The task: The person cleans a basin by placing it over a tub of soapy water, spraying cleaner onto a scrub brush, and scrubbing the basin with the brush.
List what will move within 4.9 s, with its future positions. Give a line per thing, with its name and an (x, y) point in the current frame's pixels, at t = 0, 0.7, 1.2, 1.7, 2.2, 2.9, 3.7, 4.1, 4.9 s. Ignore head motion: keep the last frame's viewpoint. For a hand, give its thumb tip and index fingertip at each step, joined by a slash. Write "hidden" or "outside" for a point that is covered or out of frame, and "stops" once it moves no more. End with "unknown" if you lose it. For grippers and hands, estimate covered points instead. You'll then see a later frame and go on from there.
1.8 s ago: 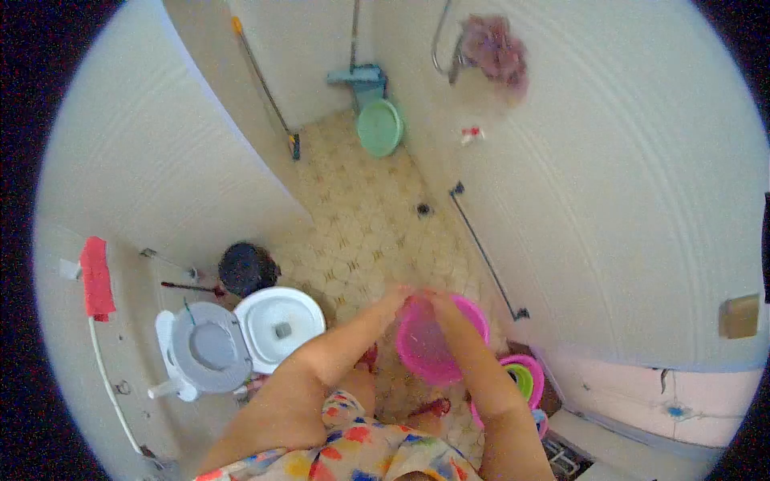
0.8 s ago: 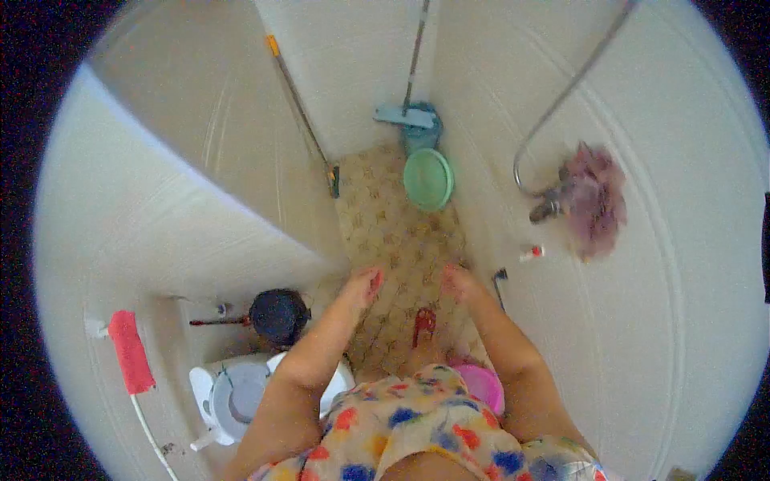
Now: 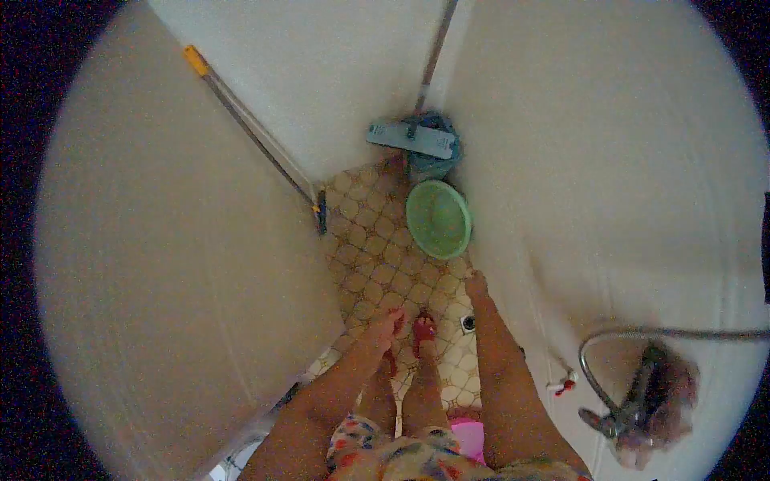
mint green plastic basin: (439, 219) (448, 173) (415, 184) (406, 249) (466, 364) (476, 440) (473, 443) (467, 428) (458, 407)
left hand: (399, 310)/(402, 312) (392, 252)/(395, 253) (374, 256)/(378, 257) (363, 281)/(365, 285) (417, 357)/(420, 355) (416, 412)/(419, 411) (433, 434)/(433, 425) (433, 418)/(438, 413) (450, 390)/(452, 385)
right hand: (466, 278)/(475, 272) (469, 193)/(478, 186) (427, 224)/(431, 211) (418, 281)/(419, 267) (475, 364)/(476, 355) (477, 438)/(478, 433) (473, 439)/(474, 434) (472, 430)/(472, 424) (455, 422)/(457, 420)

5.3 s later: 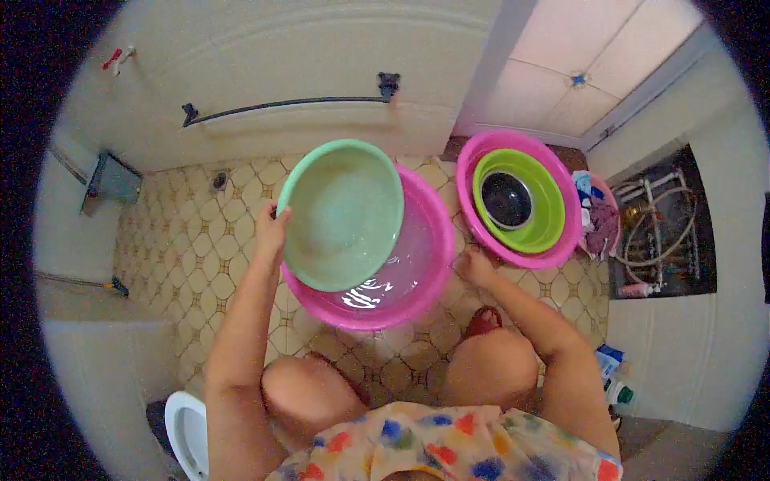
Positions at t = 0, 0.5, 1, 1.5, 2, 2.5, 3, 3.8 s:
mint green plastic basin: (340, 214) (339, 236) (355, 254) (348, 256) (344, 254) (347, 252) (350, 247) (327, 248)
wooden scrub brush with green bristles: hidden hidden hidden (476, 247) (461, 257) (472, 262) (402, 200) (348, 271)
left hand: (290, 211)/(285, 202) (283, 242)/(275, 235) (293, 251)/(290, 246) (288, 255)/(286, 254) (284, 258)/(283, 251) (288, 252)/(288, 248) (296, 254)/(292, 249) (303, 299)/(296, 290)
right hand: (459, 267)/(462, 257) (475, 274)/(483, 263) (476, 271)/(488, 261) (476, 264)/(480, 242) (473, 284)/(468, 270) (487, 298)/(495, 290) (425, 232)/(435, 221) (372, 295)/(368, 276)

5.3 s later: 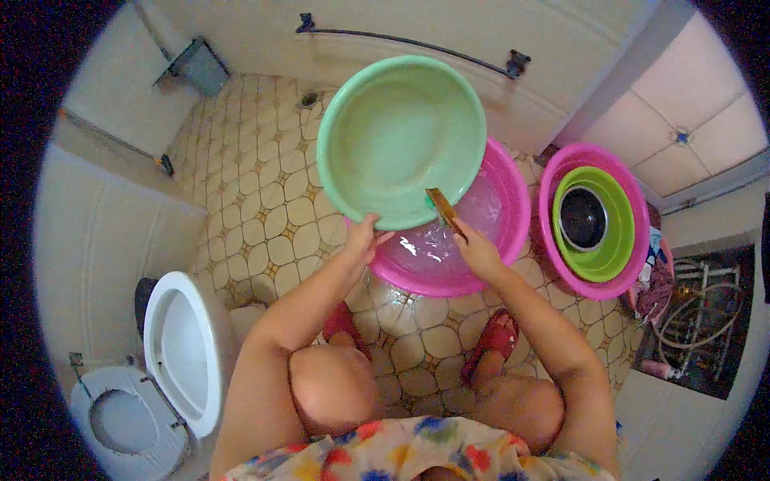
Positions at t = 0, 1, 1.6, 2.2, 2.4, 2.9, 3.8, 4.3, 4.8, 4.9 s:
wooden scrub brush with green bristles: (445, 212) (412, 215) (411, 213) (451, 179) (426, 195) (441, 180) (442, 198) (451, 187) (438, 190) (454, 179)
right hand: (455, 238)/(457, 218) (424, 232)/(422, 216) (430, 232)/(426, 218) (461, 196)/(463, 185) (439, 215)/(437, 201) (451, 196)/(452, 185) (450, 221)/(450, 207) (464, 205)/(462, 193) (450, 211)/(449, 195) (464, 205)/(463, 185)

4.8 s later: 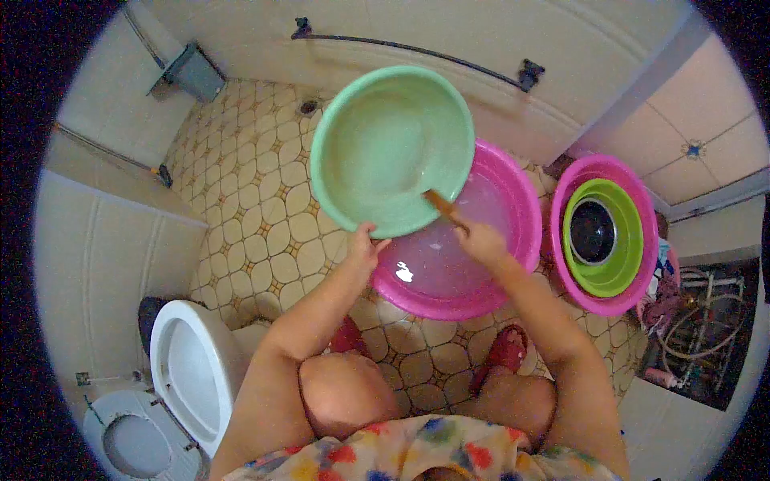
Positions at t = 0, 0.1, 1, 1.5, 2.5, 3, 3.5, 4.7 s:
mint green plastic basin: (392, 152) (399, 154) (448, 169) (429, 177) (444, 168) (434, 181) (423, 160) (429, 157)
wooden scrub brush with green bristles: (445, 209) (462, 198) (480, 218) (483, 214) (507, 189) (475, 198) (474, 184) (436, 214)
left hand: (374, 226)/(373, 219) (377, 226)/(375, 219) (374, 209)/(365, 179) (385, 231)/(380, 219) (408, 232)/(406, 224) (391, 235)/(391, 228) (391, 226)/(391, 217) (392, 225)/(382, 209)
right hand: (459, 233)/(457, 214) (473, 225)/(472, 204) (487, 237)/(491, 219) (491, 237)/(496, 219) (513, 215)/(521, 191) (484, 215)/(488, 204) (488, 205)/(490, 187) (449, 232)/(450, 219)

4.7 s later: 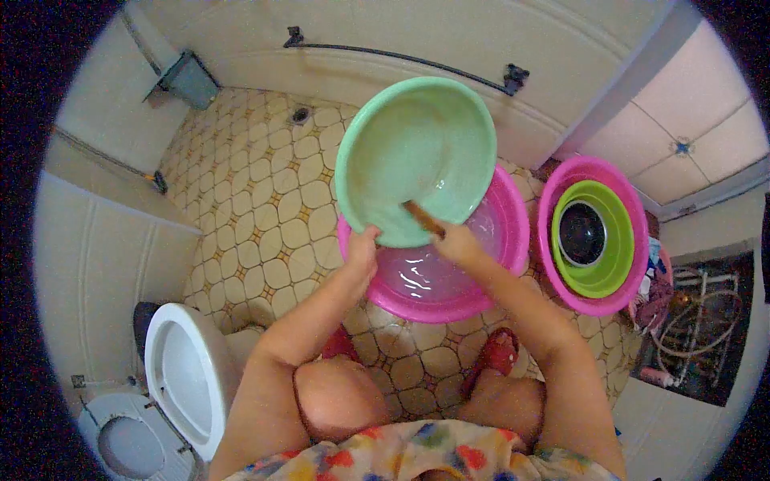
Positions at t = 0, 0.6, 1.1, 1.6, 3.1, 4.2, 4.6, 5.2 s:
mint green plastic basin: (416, 162) (412, 157) (406, 152) (400, 148) (414, 188) (441, 248) stops
wooden scrub brush with green bristles: (423, 219) (413, 234) (418, 240) (419, 239) (449, 205) outside outside outside
left hand: (380, 229)/(370, 214) (373, 228)/(368, 215) (371, 225)/(365, 213) (371, 222)/(369, 213) (344, 230)/(348, 226) outside outside outside
right hand: (436, 236)/(437, 223) (425, 258)/(423, 239) (432, 266)/(434, 241) (435, 267)/(435, 238) (463, 235)/(471, 212) outside outside outside

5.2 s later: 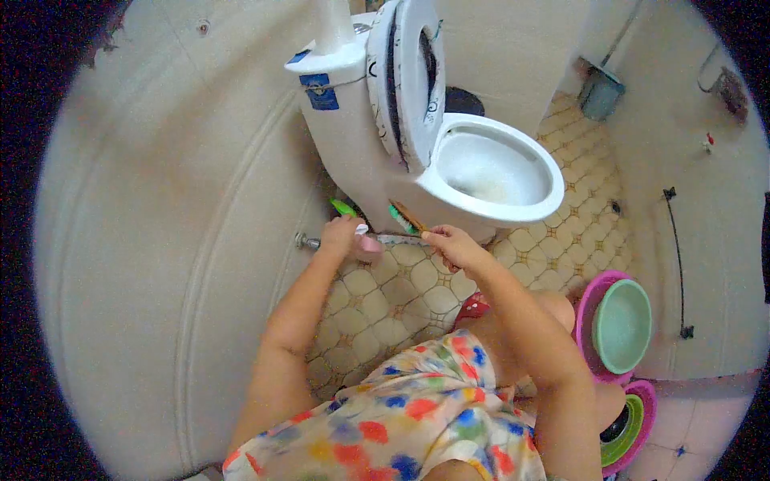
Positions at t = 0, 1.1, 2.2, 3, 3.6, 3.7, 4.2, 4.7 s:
wooden scrub brush with green bristles: (409, 220) (696, 287) (700, 359) (641, 318) (630, 312) (629, 312) (624, 312) (621, 312)
pink spray bottle with white nozzle: (365, 245) (680, 324) (667, 376) (628, 397) (620, 394) stops
left hand: (357, 238)/(361, 224) (675, 304)/(705, 301) (684, 372)/(701, 361) (637, 318)/(636, 321) (628, 311)/(627, 314) (628, 312)/(626, 315) (621, 312)/(621, 316) (620, 312)/(618, 315)
right hand: (424, 236)/(429, 237) (689, 305)/(694, 296) (667, 362)/(677, 359) (640, 372)/(642, 369) (631, 369)/(632, 368) (633, 370)/(635, 369) (628, 371)/(633, 369) (625, 370)/(632, 368)

